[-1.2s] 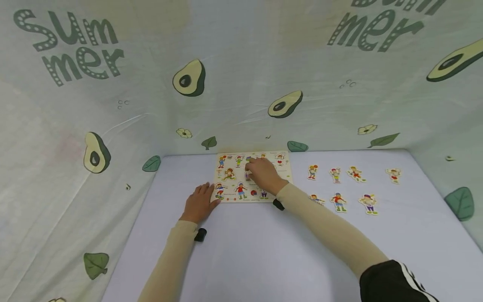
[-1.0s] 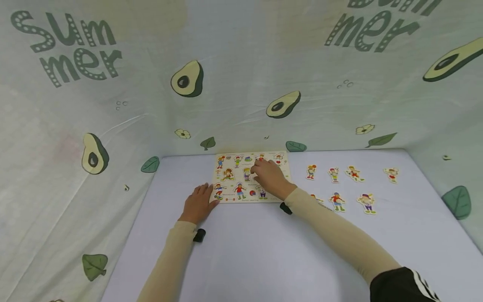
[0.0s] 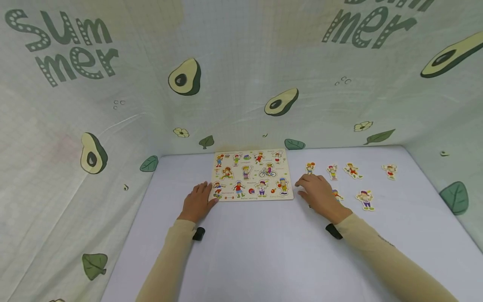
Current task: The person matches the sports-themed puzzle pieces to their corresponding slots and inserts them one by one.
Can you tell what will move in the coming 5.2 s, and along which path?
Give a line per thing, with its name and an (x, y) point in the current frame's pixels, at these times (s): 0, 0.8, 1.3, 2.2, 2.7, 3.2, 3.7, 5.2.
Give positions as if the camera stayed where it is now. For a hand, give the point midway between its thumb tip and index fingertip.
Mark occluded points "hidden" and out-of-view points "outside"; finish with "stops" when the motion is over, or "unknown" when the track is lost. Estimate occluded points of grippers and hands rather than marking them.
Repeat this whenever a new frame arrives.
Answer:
skateboarding child puzzle piece: (314, 200) (314, 200) (314, 201) (304, 198) (288, 194) (270, 191) (250, 189) (223, 190)
right hand: (301, 192) (315, 202) (317, 202) (307, 197) (290, 192) (270, 188) (250, 188) (223, 185)

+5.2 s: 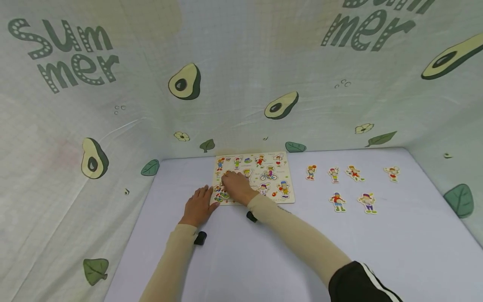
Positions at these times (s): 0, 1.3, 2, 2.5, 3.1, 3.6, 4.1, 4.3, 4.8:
right hand: (224, 188) (216, 191) (232, 189) (262, 193) (309, 194) (340, 201) (344, 205) stops

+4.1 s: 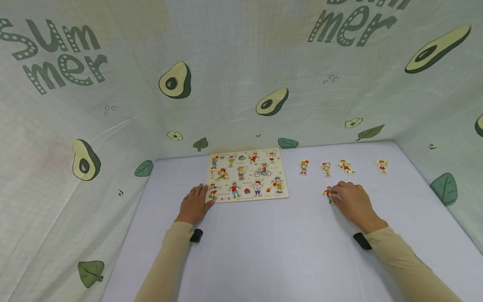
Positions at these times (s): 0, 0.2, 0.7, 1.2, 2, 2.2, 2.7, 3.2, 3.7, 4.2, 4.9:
red-shirted roller skater puzzle piece: (330, 195) (329, 195) (329, 195) (329, 195) (314, 193) (308, 191) (286, 188) (264, 186) (248, 186) (237, 188) (234, 189)
right hand: (336, 199) (335, 199) (335, 197) (334, 197) (320, 194) (313, 193) (290, 190) (265, 187) (249, 185) (237, 188) (234, 189)

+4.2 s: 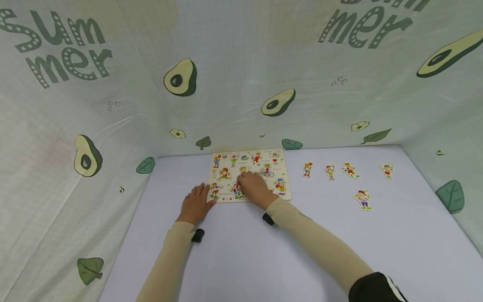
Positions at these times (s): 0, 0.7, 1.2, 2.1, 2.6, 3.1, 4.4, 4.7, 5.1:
right hand: (240, 189) (237, 189) (236, 191) (257, 191) (287, 191) (318, 195) (366, 201) stops

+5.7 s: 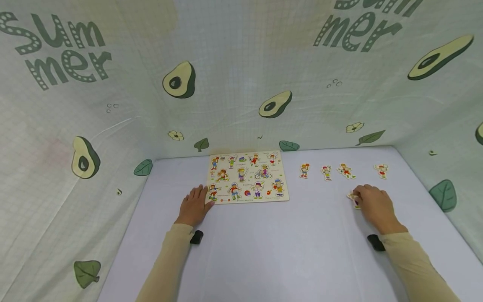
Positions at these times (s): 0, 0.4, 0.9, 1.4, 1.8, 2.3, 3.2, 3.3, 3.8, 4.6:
child in purple shorts puzzle piece: (355, 200) (343, 198) (323, 195) (305, 191) (291, 190) (275, 189) (258, 189) stops
right hand: (361, 200) (348, 197) (327, 193) (308, 190) (292, 189) (275, 188) (259, 189) (258, 189) (257, 191) (272, 187)

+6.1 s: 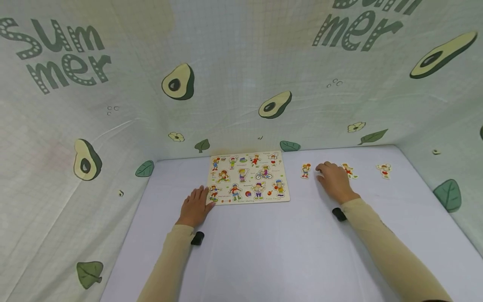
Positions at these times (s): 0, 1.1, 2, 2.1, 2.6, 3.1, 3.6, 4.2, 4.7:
basketball child puzzle piece: (306, 170) (304, 170) (291, 168) (288, 168) (274, 166) (257, 169) (241, 168) (230, 166) (224, 164)
right hand: (322, 175) (307, 170) (294, 168) (290, 168) (276, 169) (257, 170) (239, 167) (229, 166) (224, 164)

